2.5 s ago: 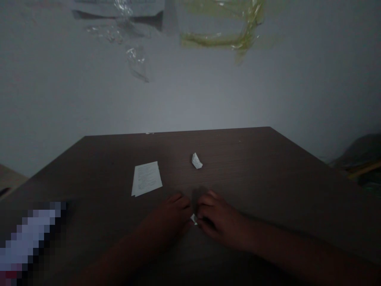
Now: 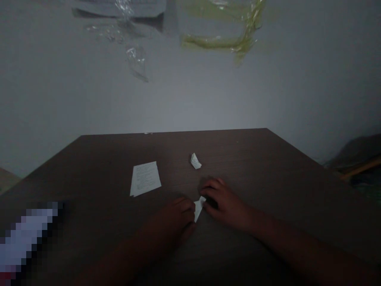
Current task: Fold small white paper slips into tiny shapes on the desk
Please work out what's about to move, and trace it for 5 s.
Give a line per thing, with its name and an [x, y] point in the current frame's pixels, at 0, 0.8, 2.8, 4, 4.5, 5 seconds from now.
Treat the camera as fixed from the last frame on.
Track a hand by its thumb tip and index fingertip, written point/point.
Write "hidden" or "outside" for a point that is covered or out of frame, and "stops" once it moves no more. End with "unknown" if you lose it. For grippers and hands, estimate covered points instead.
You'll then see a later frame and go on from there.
left hand: [190, 225]/[192, 231] [186, 224]/[196, 216] unknown
right hand: [204, 205]/[198, 199] [204, 207]/[200, 201] [200, 216]/[198, 217] [201, 204]/[200, 207] [196, 214]/[191, 201] [195, 205]/[196, 206]

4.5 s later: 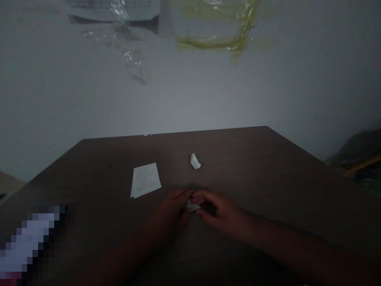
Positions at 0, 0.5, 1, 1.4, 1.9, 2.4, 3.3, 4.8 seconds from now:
left hand: [183, 210]/[195, 196] [194, 208]/[200, 198] [191, 212]/[197, 203] [190, 209]/[194, 204] [194, 210]/[195, 207] [192, 208]/[195, 208] [184, 230]/[195, 213] [190, 231]/[199, 214]
right hand: [197, 213]/[192, 200] [195, 205]/[196, 206] [199, 203]/[196, 203] [197, 202]/[196, 201] [194, 212]/[198, 204] [202, 214]/[200, 205] [205, 222]/[196, 220] [207, 223]/[201, 221]

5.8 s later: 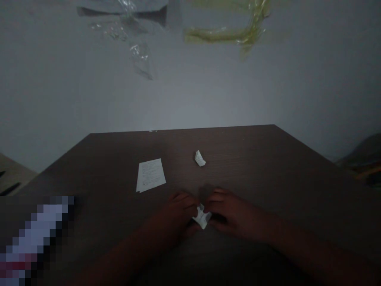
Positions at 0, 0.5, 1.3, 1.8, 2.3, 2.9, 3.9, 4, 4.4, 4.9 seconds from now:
small folded white paper slip: [202, 217] [203, 217] [203, 204] [203, 203] [202, 208] stops
left hand: [195, 223]/[200, 223] [191, 217]/[198, 219] [192, 204]/[195, 207] [192, 204]/[191, 207] [198, 211]/[202, 212] [198, 210]/[192, 214] unknown
right hand: [210, 224]/[204, 223] [208, 217]/[208, 222] [207, 204]/[207, 207] [205, 201]/[209, 203] [206, 213]/[200, 213] [205, 210]/[208, 211] [205, 205]/[216, 206] [205, 205]/[216, 206] [204, 203]/[205, 205] [202, 206]/[204, 206]

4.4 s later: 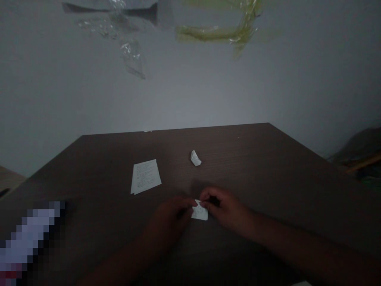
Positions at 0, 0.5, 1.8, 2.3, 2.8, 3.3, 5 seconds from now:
left hand: [190, 210]/[196, 210] [187, 226]/[198, 222] [191, 245]/[203, 220] [189, 245]/[204, 220] [187, 258]/[206, 224] [188, 217]/[197, 217] unknown
right hand: [200, 203]/[201, 205] [198, 206]/[200, 206] [208, 213]/[200, 210] [207, 199]/[199, 197] [203, 204]/[198, 196] [200, 214]/[197, 208] [201, 213]/[196, 213]

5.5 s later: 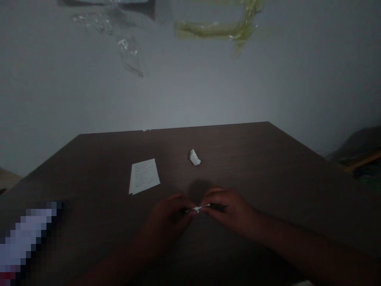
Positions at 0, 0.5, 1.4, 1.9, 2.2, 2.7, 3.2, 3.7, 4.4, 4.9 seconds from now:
small folded white paper slip: [198, 209] [197, 215] [197, 216] [199, 219] [197, 216] [192, 195] [197, 202] [196, 204] [197, 205] [196, 207]
left hand: [193, 212]/[197, 215] [190, 216]/[196, 224] [189, 216]/[187, 233] [190, 219]/[194, 232] [190, 211]/[189, 227] [183, 202]/[183, 214] [194, 215]/[199, 214] [192, 211]/[194, 203] [195, 210]/[194, 202] [194, 207]/[189, 210]
right hand: [198, 210]/[198, 214] [200, 215]/[199, 221] [199, 219]/[209, 222] [198, 223]/[201, 220] [198, 218]/[206, 222] [200, 204]/[212, 214] [197, 206]/[191, 208] [196, 209]/[192, 210] [203, 205]/[195, 205] [194, 217]/[196, 206]

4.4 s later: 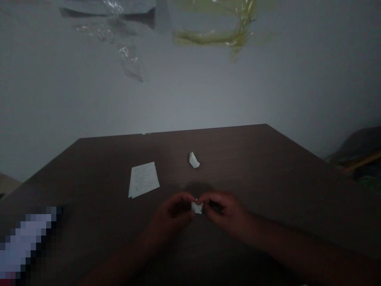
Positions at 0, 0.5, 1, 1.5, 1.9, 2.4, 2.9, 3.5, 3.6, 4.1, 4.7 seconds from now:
small folded white paper slip: [197, 207] [196, 210] [194, 209] [197, 215] [196, 217] [198, 213] [195, 213] [197, 215] [197, 215] [197, 213] [198, 217]
left hand: [195, 212]/[194, 204] [194, 209]/[188, 212] [195, 210]/[188, 211] [189, 217]/[195, 213] [186, 219]/[191, 222] [188, 225]/[196, 225] [191, 234]/[200, 218] [185, 241]/[198, 221] [185, 241]/[198, 220] [185, 234]/[198, 215] [186, 225]/[198, 224]
right hand: [202, 207]/[194, 207] [194, 220]/[195, 208] [194, 219]/[197, 208] [199, 212]/[197, 216] [198, 218]/[195, 217] [202, 210]/[197, 209] [202, 211]/[203, 214] [201, 210]/[202, 213] [201, 211]/[202, 213] [197, 230]/[199, 211] [202, 211]/[201, 212]

